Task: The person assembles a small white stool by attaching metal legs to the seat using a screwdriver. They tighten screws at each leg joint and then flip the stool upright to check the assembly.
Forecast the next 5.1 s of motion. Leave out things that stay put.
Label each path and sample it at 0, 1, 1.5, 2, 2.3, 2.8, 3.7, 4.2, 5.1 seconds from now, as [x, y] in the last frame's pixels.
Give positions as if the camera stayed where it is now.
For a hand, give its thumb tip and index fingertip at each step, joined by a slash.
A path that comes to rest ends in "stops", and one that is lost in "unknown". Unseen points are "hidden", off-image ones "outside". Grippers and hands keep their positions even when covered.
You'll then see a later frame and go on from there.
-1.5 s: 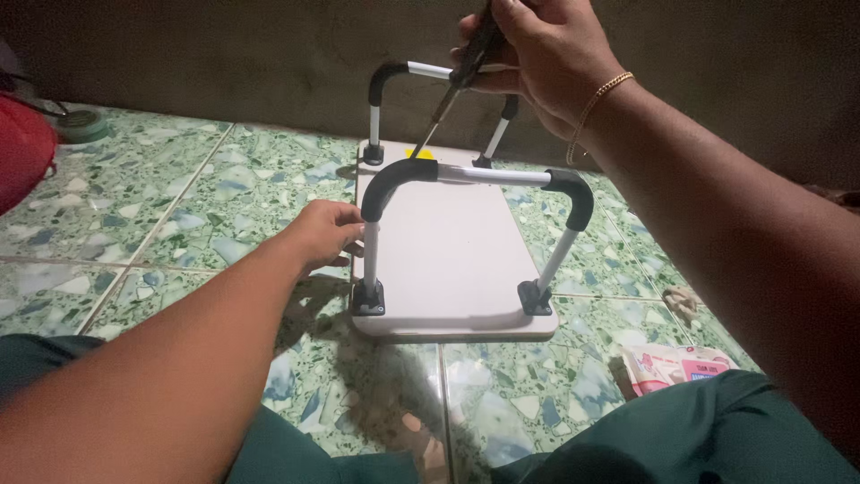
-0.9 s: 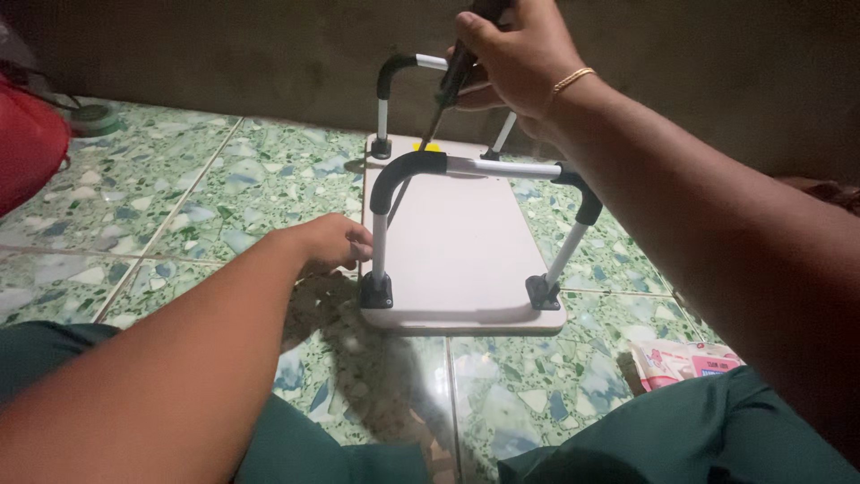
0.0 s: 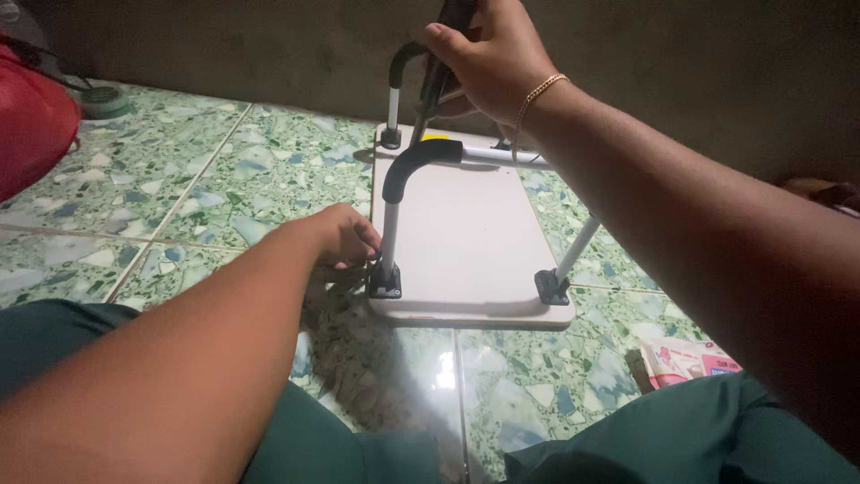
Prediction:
long black-handled screwdriver: [419, 128] [419, 130] [428, 127] [427, 133] [422, 134] [406, 125] [411, 117] [395, 118] [408, 123]
left hand: [371, 255]/[378, 256] [384, 217]/[399, 216] [415, 137]/[429, 138] [443, 123]/[415, 130] [452, 120]/[421, 121] [430, 112]/[414, 119] [430, 108]/[407, 124] [414, 103]/[403, 121] [425, 108]/[410, 108]
right hand: [434, 30]/[446, 20] [409, 71]/[444, 40] [396, 70]/[434, 65] [426, 53]/[416, 62] [421, 54]/[428, 56] [419, 83]/[429, 65] [403, 42]/[406, 35] [406, 44]/[402, 38] [391, 58]/[420, 50]

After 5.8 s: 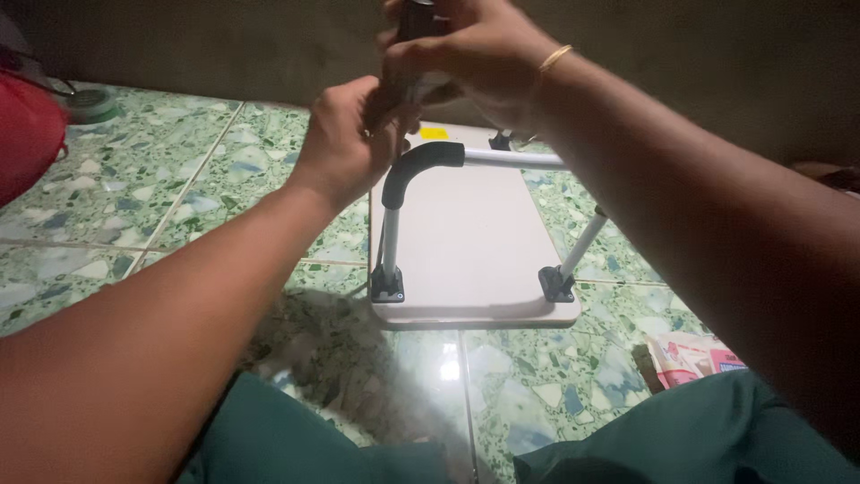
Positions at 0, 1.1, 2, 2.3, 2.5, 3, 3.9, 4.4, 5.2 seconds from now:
long black-handled screwdriver: [402, 129] [396, 126] [392, 131] [393, 130] [385, 144] [392, 135] [401, 140] stops
left hand: [409, 105]/[404, 125] [413, 100]/[415, 111] [428, 121]/[415, 118] [420, 116]/[419, 127] [418, 110]/[415, 98] [423, 109]/[417, 123] [422, 103]/[428, 107] [418, 112]/[417, 112] [423, 117]/[420, 118]
right hand: [385, 57]/[388, 29] [393, 47]/[410, 17] [366, 60]/[404, 37] [383, 48]/[383, 41] [373, 62]/[408, 30] [394, 38]/[394, 16] [402, 57]/[432, 30] [414, 50]/[402, 17] [405, 56]/[405, 28]

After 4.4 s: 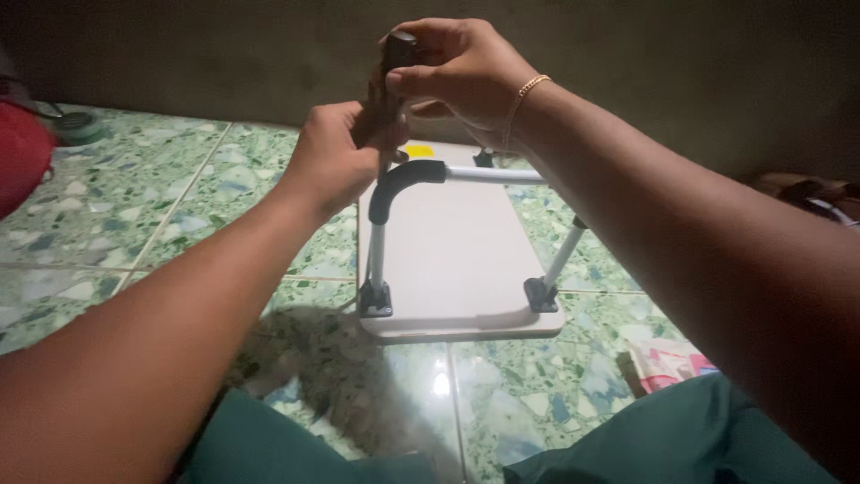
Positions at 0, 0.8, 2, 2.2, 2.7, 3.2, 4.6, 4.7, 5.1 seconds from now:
long black-handled screwdriver: [384, 155] [388, 157] [392, 151] [376, 140] [420, 139] [417, 120] [477, 204] [467, 217] [465, 233]
left hand: [402, 136]/[402, 136] [407, 140]/[404, 141] [409, 124]/[403, 132] [395, 79]/[396, 89] [443, 122]/[434, 124] [455, 102]/[439, 112] [540, 183]/[526, 168] [537, 183]/[528, 178] [528, 195]/[521, 200]
right hand: [396, 80]/[384, 49] [388, 85]/[387, 59] [430, 105]/[426, 64] [549, 175]/[545, 180] [529, 175]/[529, 194] [548, 150]/[535, 182] [560, 149]/[553, 158] [543, 159]/[537, 168] [540, 173]/[535, 185]

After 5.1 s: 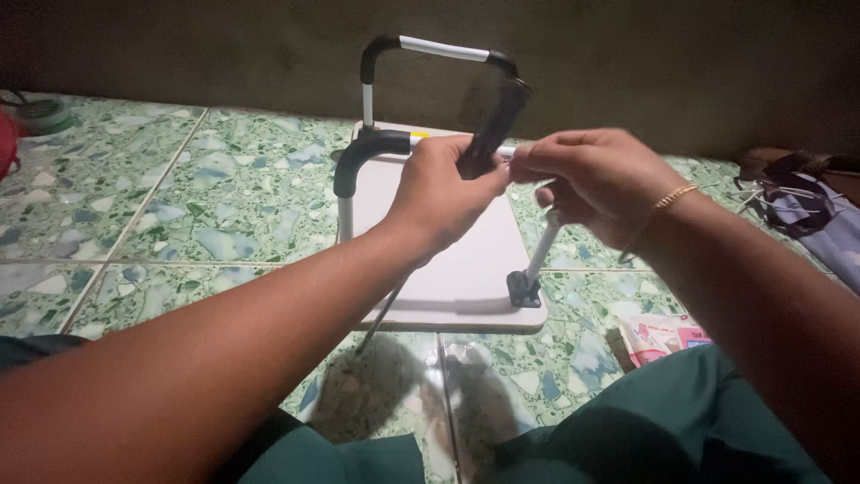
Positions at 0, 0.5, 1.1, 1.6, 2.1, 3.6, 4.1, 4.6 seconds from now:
long black-handled screwdriver: [446, 212] [583, 116] [605, 124] [603, 122] [592, 127] [557, 153] [551, 160] [553, 161]
left hand: [510, 172]/[502, 177] [486, 244]/[481, 248] [465, 247]/[463, 249] [465, 250]/[463, 254] [465, 259]/[463, 263] [463, 271]/[457, 257] [463, 270]/[457, 257] [493, 187]/[491, 180]
right hand: [521, 149]/[516, 162] [695, 9]/[666, 37] [721, 8]/[698, 25] [711, 4]/[686, 21] [693, 1]/[668, 19] [584, 72]/[593, 53] [572, 91]/[583, 72] [570, 85]/[569, 88]

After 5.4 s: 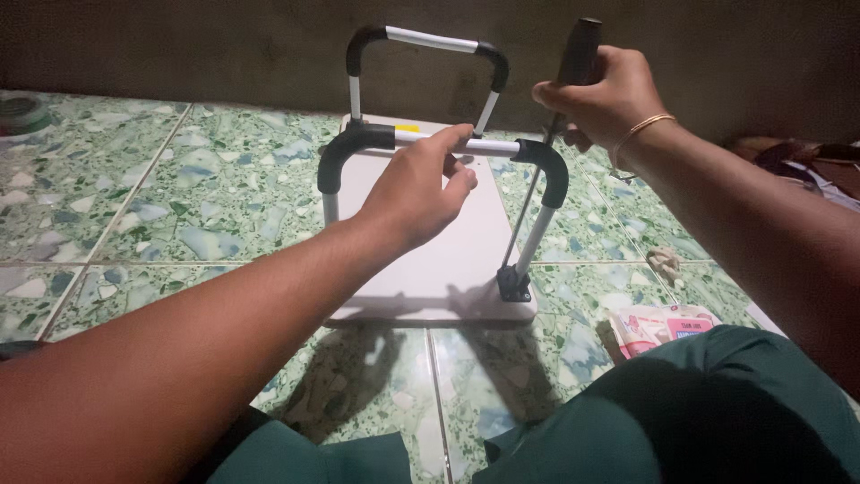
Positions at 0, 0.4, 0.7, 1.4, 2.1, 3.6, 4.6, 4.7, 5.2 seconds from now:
left hand: [468, 176]/[462, 124] [461, 178]/[464, 128] [461, 176]/[468, 128] [458, 177]/[465, 131] [455, 174]/[469, 129] stops
right hand: [540, 93]/[565, 85] [547, 100]/[549, 92] [539, 88]/[550, 79] [546, 80]/[546, 70] [546, 95]/[567, 83] [542, 92]/[562, 80] [555, 88]/[552, 77] [550, 91]/[568, 81] [558, 95]/[557, 85]

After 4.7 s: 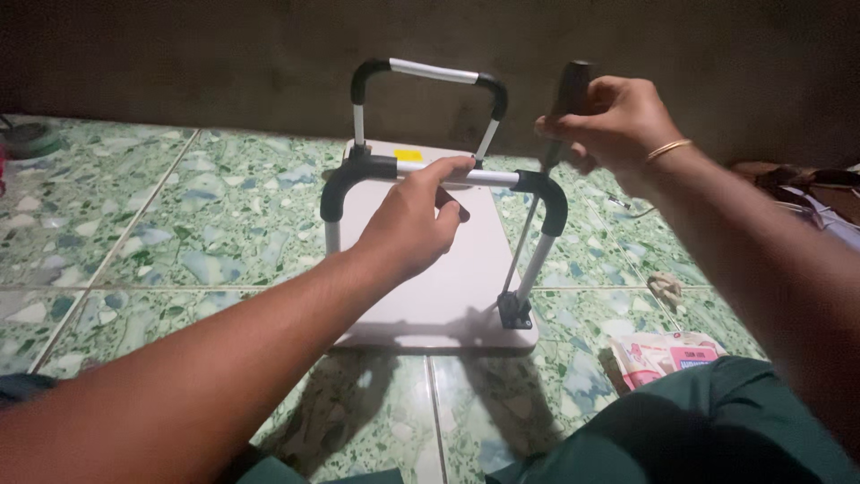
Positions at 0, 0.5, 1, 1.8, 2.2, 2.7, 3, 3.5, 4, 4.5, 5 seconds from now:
left hand: [448, 210]/[466, 169] [450, 209]/[465, 163] [450, 206]/[469, 160] [450, 206]/[469, 161] [450, 208]/[469, 161] [448, 209]/[469, 161] [449, 211]/[469, 166] [447, 210]/[467, 162] [447, 213]/[472, 163] [446, 212]/[468, 163] [447, 209]/[476, 150]
right hand: [545, 128]/[563, 119] [553, 132]/[552, 122] [556, 124]/[552, 105] [553, 144]/[578, 131] [550, 141]/[548, 136] [547, 142]/[544, 131] [531, 150]/[546, 143] [554, 140]/[548, 133] [542, 144]/[547, 135] [538, 148]/[554, 136] [537, 139]/[531, 128]

